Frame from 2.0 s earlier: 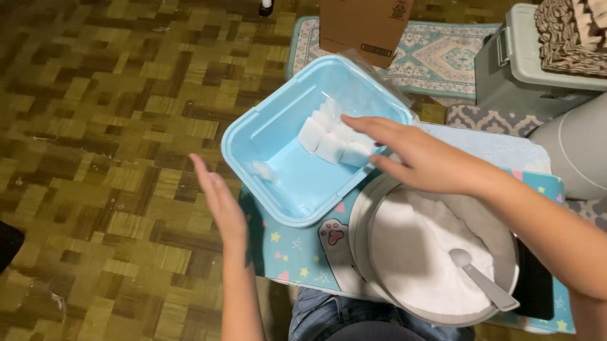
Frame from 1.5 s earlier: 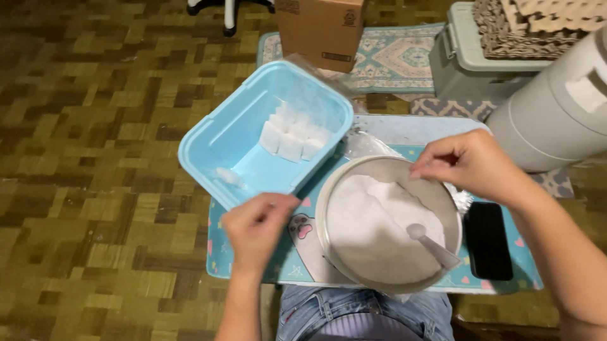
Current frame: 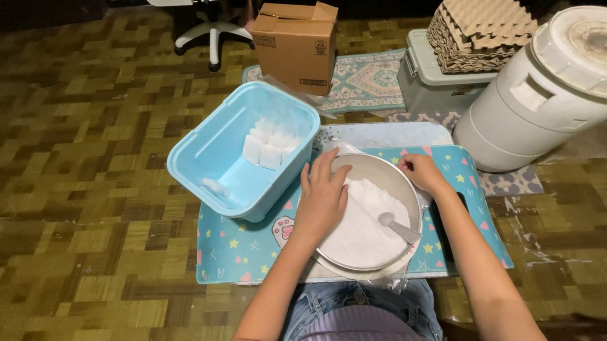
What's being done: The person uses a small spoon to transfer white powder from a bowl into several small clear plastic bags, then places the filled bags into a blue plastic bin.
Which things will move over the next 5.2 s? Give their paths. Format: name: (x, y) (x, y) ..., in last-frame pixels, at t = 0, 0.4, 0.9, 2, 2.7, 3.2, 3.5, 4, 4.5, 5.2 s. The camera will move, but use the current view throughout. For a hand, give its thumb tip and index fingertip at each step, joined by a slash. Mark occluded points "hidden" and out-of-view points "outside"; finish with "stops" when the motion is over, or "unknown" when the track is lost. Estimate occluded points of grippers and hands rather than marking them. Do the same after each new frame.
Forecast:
small gray measuring spoon: (398, 227) (398, 227) (398, 227) (398, 227) (398, 227) (398, 227) (398, 227) (398, 227) (393, 223) (386, 216)
small clear plastic bag: hidden (407, 168) (358, 178) (367, 194) (367, 195) (365, 196) (362, 191) (350, 194) stops
left hand: (344, 187)/(350, 171) (352, 185)/(357, 173) (355, 160)/(372, 144) (360, 187)/(363, 186) (360, 189)/(363, 183) (367, 197)/(371, 175) (364, 204)/(366, 161) (350, 197)/(355, 182) (353, 198)/(355, 191) (357, 198)/(352, 190)
right hand: (401, 170)/(398, 170) (417, 159)/(413, 162) (378, 195)/(375, 194) (382, 169)/(377, 164) (382, 190)/(379, 186) (377, 193)/(369, 196) (369, 185)/(352, 177) (359, 210)/(350, 194) (364, 214)/(354, 203) (387, 213)/(384, 209)

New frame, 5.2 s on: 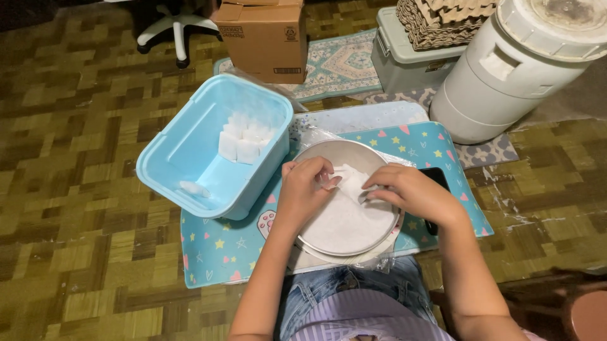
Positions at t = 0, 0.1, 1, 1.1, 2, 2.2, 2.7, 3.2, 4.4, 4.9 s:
small gray measuring spoon: (368, 198) (366, 196) (387, 189) (388, 187) (373, 163) (369, 166) (371, 161) (364, 197) (381, 165) (343, 178)
right hand: (368, 195)/(365, 191) (365, 192)/(359, 191) (395, 160)/(391, 174) (398, 157)/(393, 169) (404, 145)/(395, 152) (396, 148)/(387, 155) (398, 158)/(386, 161) (364, 195)/(364, 198) (413, 141)/(403, 150) (355, 173)/(350, 174)

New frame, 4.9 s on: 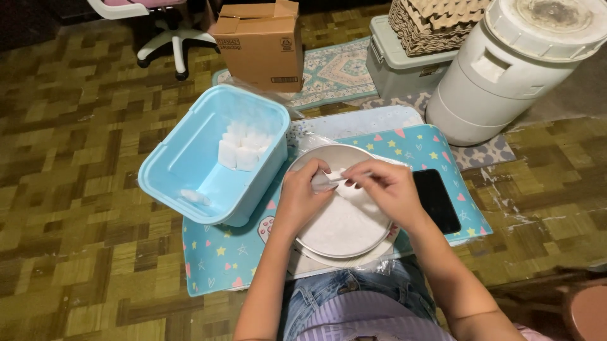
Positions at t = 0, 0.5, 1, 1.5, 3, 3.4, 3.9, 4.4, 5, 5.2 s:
small gray measuring spoon: (340, 180) (353, 178) (376, 190) (386, 182) (355, 175) (367, 198) (387, 181) (367, 160) (358, 156) (355, 177)
right hand: (352, 175)/(347, 176) (358, 178)/(354, 178) (372, 176)/(372, 184) (400, 151)/(393, 162) (362, 174)/(357, 173) (363, 188)/(362, 191) (401, 147)/(394, 160) (399, 136)/(389, 148) (380, 155)/(371, 159) (361, 172)/(357, 173)

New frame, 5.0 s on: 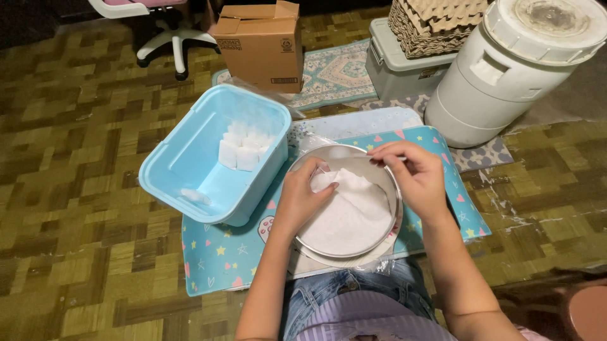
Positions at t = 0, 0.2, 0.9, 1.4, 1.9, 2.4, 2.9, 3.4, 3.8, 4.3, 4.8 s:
small gray measuring spoon: (360, 154) (356, 176) (380, 193) (386, 174) (371, 160) (339, 175) (375, 196) (375, 206) stops
small clear plastic bag: (323, 180) (323, 180) (323, 180) (323, 180) (324, 180) (319, 181) (322, 179) (323, 180) (319, 178) (329, 174) (336, 178)
left hand: (336, 187)/(328, 169) (335, 186)/(327, 169) (335, 187)/(327, 171) (335, 188)/(327, 171) (336, 189)/(327, 168) (338, 185)/(325, 166) (337, 184)/(325, 164) (337, 186)/(325, 164) (335, 188)/(321, 160) (346, 194)/(333, 172) (346, 196)/(343, 175)
right hand: (382, 154)/(374, 158) (363, 171)/(358, 172) (377, 172)/(377, 181) (402, 142)/(395, 153) (398, 133)/(389, 143) (351, 175)/(347, 178) (379, 193)/(377, 192) (357, 186)/(354, 177) (327, 177)/(328, 178) (342, 110)/(344, 116) (388, 88)/(395, 56)

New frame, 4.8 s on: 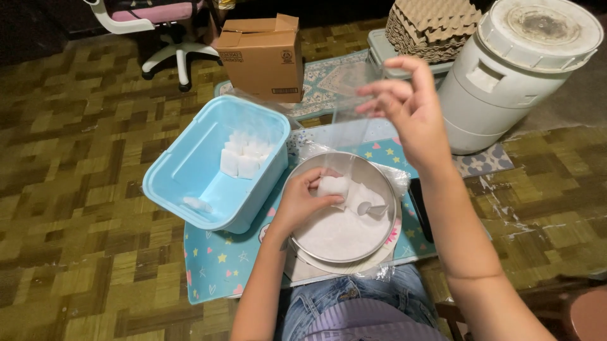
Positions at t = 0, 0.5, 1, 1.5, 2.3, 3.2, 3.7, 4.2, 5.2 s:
small clear plastic bag: (334, 183) (341, 174) (336, 173) (340, 170) (334, 177) (334, 180) (336, 182) (338, 182) (342, 180)
left hand: (344, 200)/(341, 179) (352, 193)/(344, 164) (349, 191)/(341, 167) (337, 178)/(340, 176) (344, 200)/(336, 185) (343, 190)/(339, 187) (344, 197)/(340, 187) (346, 207)/(342, 192) (346, 186)/(342, 173)
right hand: (379, 94)/(385, 65) (346, 154)/(342, 154) (333, 163)/(332, 159) (325, 171)/(325, 155) (327, 174)/(320, 159) (325, 176)/(318, 159) (332, 168)/(320, 162) (338, 159)/(324, 158) (349, 166)/(338, 150)

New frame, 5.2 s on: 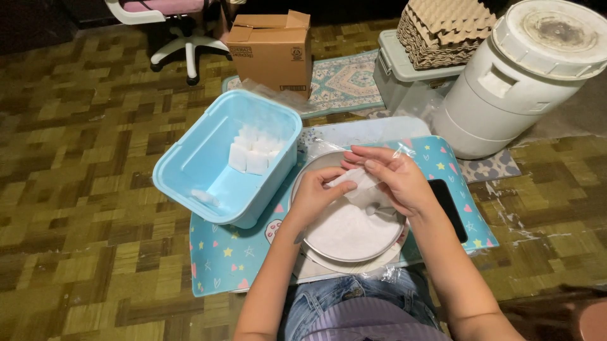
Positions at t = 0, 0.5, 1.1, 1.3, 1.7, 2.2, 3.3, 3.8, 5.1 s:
left hand: (359, 185)/(355, 172) (360, 186)/(360, 171) (360, 184)/(361, 170) (361, 185)/(361, 171) (361, 186)/(361, 171) (361, 186)/(360, 173) (360, 187)/(359, 174) (361, 186)/(359, 173) (363, 205)/(357, 187)
right hand: (363, 164)/(352, 148) (378, 166)/(373, 157) (366, 173)/(368, 160) (363, 173)/(366, 160) (367, 169)/(370, 160) (365, 170)/(371, 161) (368, 171)/(376, 162) (391, 148)/(378, 148) (349, 146)/(331, 149)

